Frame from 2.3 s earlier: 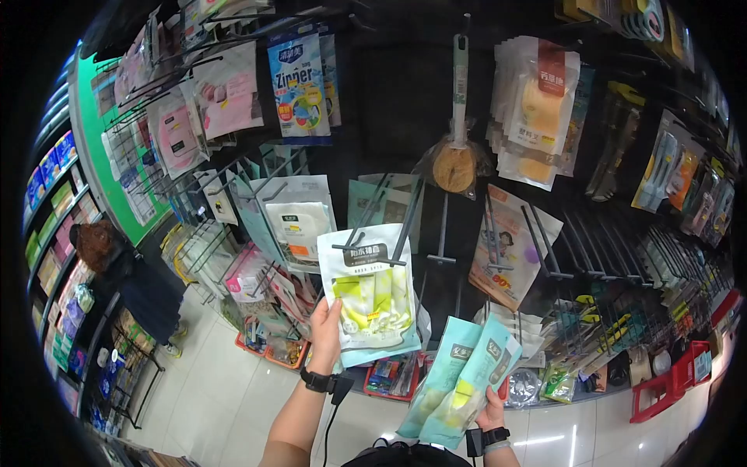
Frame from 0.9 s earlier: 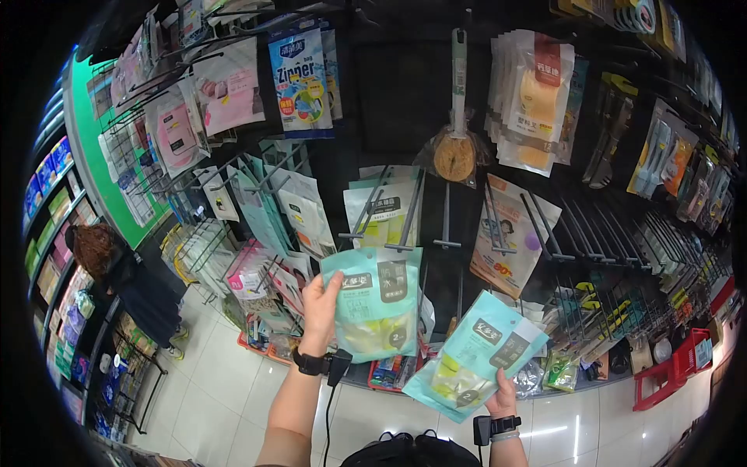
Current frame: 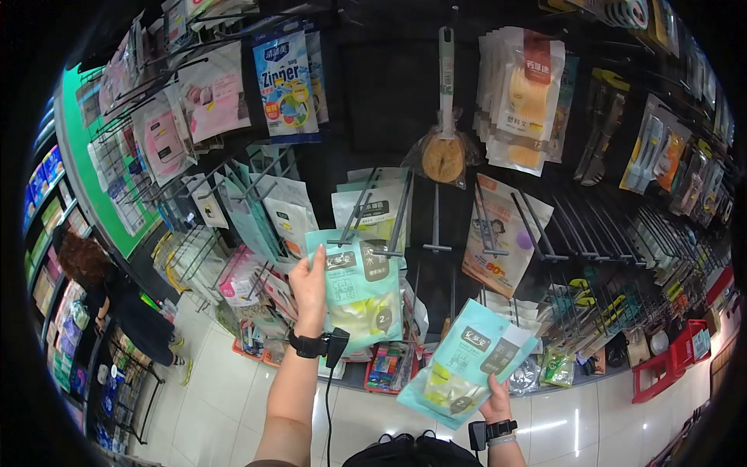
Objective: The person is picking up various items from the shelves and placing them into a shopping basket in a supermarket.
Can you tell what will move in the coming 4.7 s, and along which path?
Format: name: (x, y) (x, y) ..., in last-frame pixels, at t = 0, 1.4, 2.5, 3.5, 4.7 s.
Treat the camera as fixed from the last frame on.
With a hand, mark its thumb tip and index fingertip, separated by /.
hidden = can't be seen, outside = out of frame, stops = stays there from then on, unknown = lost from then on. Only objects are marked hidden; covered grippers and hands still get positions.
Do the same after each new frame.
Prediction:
teal glove pack: (357, 292) (362, 226) hidden hidden hidden
teal glove pack: (469, 363) (345, 287) (365, 249) hidden hidden
left hand: (319, 249)/(325, 256) (319, 257)/(321, 256) (339, 239)/(321, 229) (604, 441)/(607, 434) (700, 353)/(703, 352)
right hand: (489, 375)/(490, 360) (443, 367)/(432, 357) (510, 427)/(504, 417) (627, 462)/(622, 457) unknown

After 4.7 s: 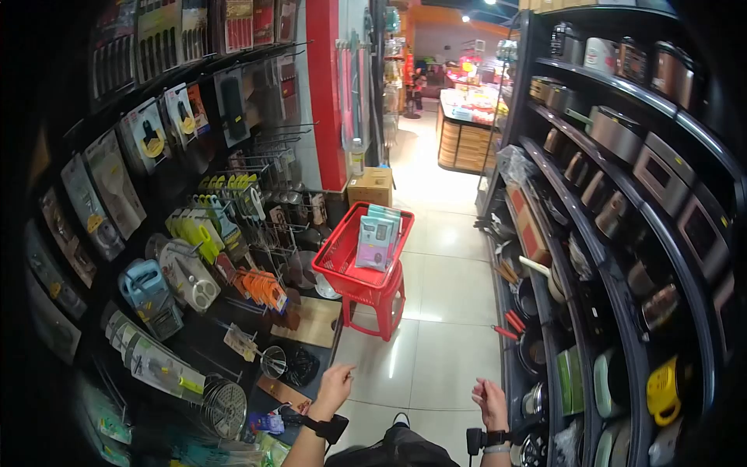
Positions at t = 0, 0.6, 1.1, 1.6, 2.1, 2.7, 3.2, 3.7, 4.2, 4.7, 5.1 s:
small pink, white and purple pack: hidden (396, 250) (396, 250) (395, 251) (378, 213) (363, 220) (344, 255) (354, 272) (357, 283) (348, 363) outside
pink hair towel pack: hidden hidden hidden hidden hidden hidden hidden hidden hidden (339, 201) (272, 313)
purple hair towel pack: (375, 243) (375, 243) (375, 243) (375, 243) (375, 243) (375, 243) (375, 238) (373, 256) (369, 243) (366, 223) (351, 317)
left hand: (346, 378)/(352, 365) (328, 290)/(332, 279) (335, 268)/(334, 264) (360, 260)/(356, 257) (365, 241)/(354, 231) (364, 230)/(359, 225) (344, 247)/(338, 245) (352, 262)/(342, 259) (354, 274)/(346, 273) (346, 369)/(338, 372) outside
right hand: (486, 378)/(477, 378) (402, 260)/(397, 264) (399, 232)/(400, 232) (397, 239)/(400, 241) (394, 206)/(392, 210) (386, 197)/(385, 199) (384, 217)/(400, 219) (383, 237)/(391, 234) (378, 217)/(380, 216) (388, 182)/(381, 180) (334, 262)/(319, 263)

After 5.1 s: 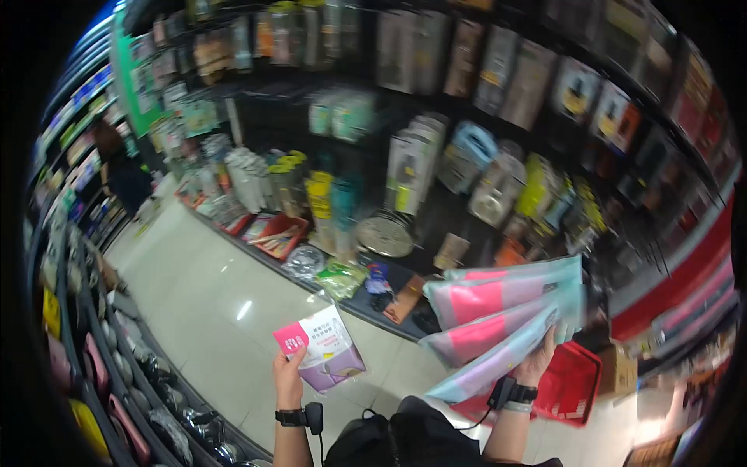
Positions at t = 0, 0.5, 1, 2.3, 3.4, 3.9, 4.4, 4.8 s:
small pink, white and purple pack: (321, 349) (233, 327) (181, 279) (150, 168) (180, 143) (174, 149) (176, 141) (177, 141)
pink hair towel pack: (502, 274) hidden hidden hidden (181, 140) (190, 135) (190, 138) (183, 136)
pink hair towel pack: (496, 298) hidden hidden hidden hidden (184, 142) (183, 145) (177, 144)
purple hair towel pack: (496, 362) (326, 264) (243, 214) (180, 163) (172, 149) (179, 148) (178, 149) (170, 147)
left hand: (305, 352)/(303, 345) (218, 327)/(216, 326) (173, 279)/(172, 281) (147, 166)/(146, 168) (179, 139)/(181, 139) (172, 145)/(174, 145) (174, 138)/(175, 138) (176, 137)/(178, 138)
right hand: (555, 331)/(553, 318) (351, 235)/(359, 225) (255, 180)/(260, 174) (184, 143)/(189, 140) (173, 140)/(178, 138) (181, 135)/(188, 135) (180, 137)/(185, 137) (170, 137)/(176, 137)

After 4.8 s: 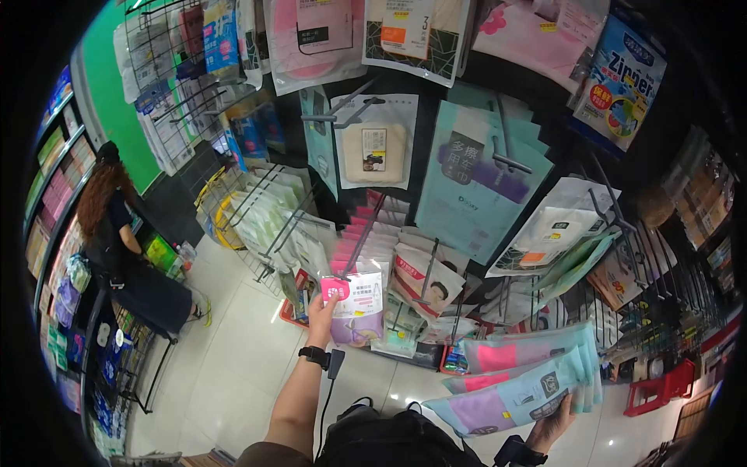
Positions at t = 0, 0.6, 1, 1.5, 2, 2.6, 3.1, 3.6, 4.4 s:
small pink, white and purple pack: (355, 308) (355, 291) stops
pink hair towel pack: (522, 350) (501, 388) (459, 379) (488, 391) (464, 403) (248, 453) (182, 369) (72, 305) (89, 274)
pink hair towel pack: (504, 375) (483, 409) (452, 411) (465, 413) (465, 417) (450, 372) (500, 378) (511, 396) (500, 397)
pink hair towel pack: hidden (476, 438) (456, 433) (466, 428) (482, 416) (462, 387) (507, 392) (520, 409) (509, 411)
purple hair towel pack: (511, 399) (478, 459) (460, 453) (481, 438) (501, 423) (485, 404) (527, 414) hidden hidden
left hand: (336, 295)/(338, 291) (346, 302)/(339, 297) (438, 356)/(447, 370) (448, 424)/(464, 403) (424, 429)/(430, 405) (284, 322)/(276, 298) (270, 291)/(269, 269) (225, 258)/(224, 238) (221, 248)/(224, 230)
right hand: (570, 396)/(575, 383) (518, 443)/(521, 432) (485, 433)/(485, 422) (497, 418)/(493, 407) (493, 408)/(482, 398) (502, 395)/(494, 382) (511, 385)/(503, 372) (505, 371)/(497, 357) (504, 367)/(497, 353)

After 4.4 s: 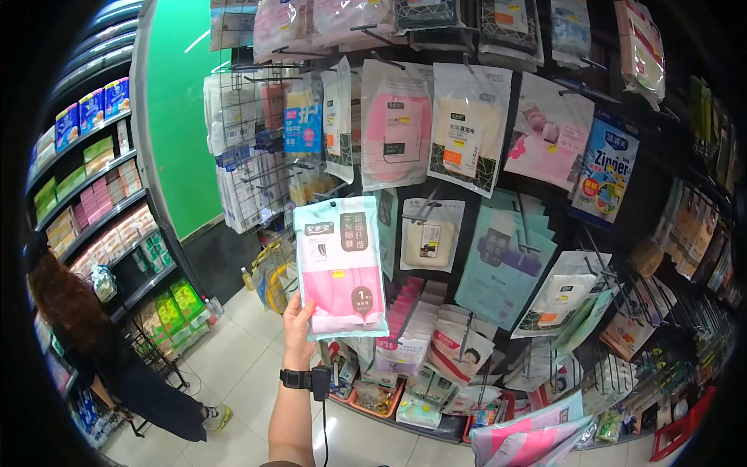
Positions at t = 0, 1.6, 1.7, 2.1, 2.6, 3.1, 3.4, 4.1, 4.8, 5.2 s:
pink hair towel pack: (341, 269) (407, 220) (407, 220) (407, 220) (407, 220) hidden hidden hidden hidden hidden
pink hair towel pack: (525, 426) (442, 332) (412, 315) (354, 258) (354, 261) (367, 236) (368, 225) (368, 225) hidden hidden
pink hair towel pack: (533, 445) (471, 417) hidden hidden hidden hidden hidden (383, 321) (338, 267) (342, 265)
purple hair towel pack: hidden (490, 437) hidden hidden hidden hidden hidden (469, 421) (490, 426) (487, 425)
left hand: (312, 299)/(313, 286) (386, 352)/(390, 345) (358, 327)/(363, 318) (320, 286)/(326, 278) (323, 281)/(330, 274) (342, 257)/(336, 248) (443, 379)/(449, 364) (344, 325)/(338, 317) (308, 270)/(305, 265) (312, 264)/(310, 261)
right hand: (527, 408)/(520, 398) (529, 432)/(523, 420) unknown

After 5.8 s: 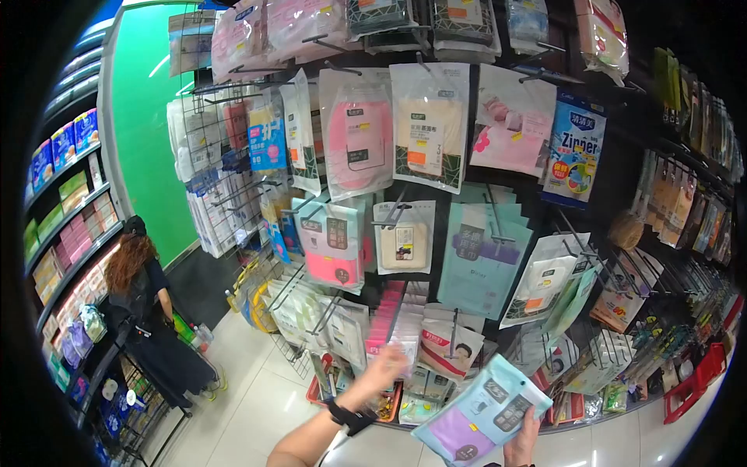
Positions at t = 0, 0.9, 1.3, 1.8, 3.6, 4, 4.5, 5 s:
purple hair towel pack: (482, 414) (314, 275) (318, 272) (336, 241) hidden hidden hidden hidden
left hand: (418, 374)/(413, 357) (288, 263)/(289, 259) (295, 257)/(296, 255) (310, 262)/(291, 257) unknown
right hand: (530, 406)/(521, 397) (487, 406)/(471, 402) (491, 407)/(475, 402) (515, 427)/(503, 421) unknown

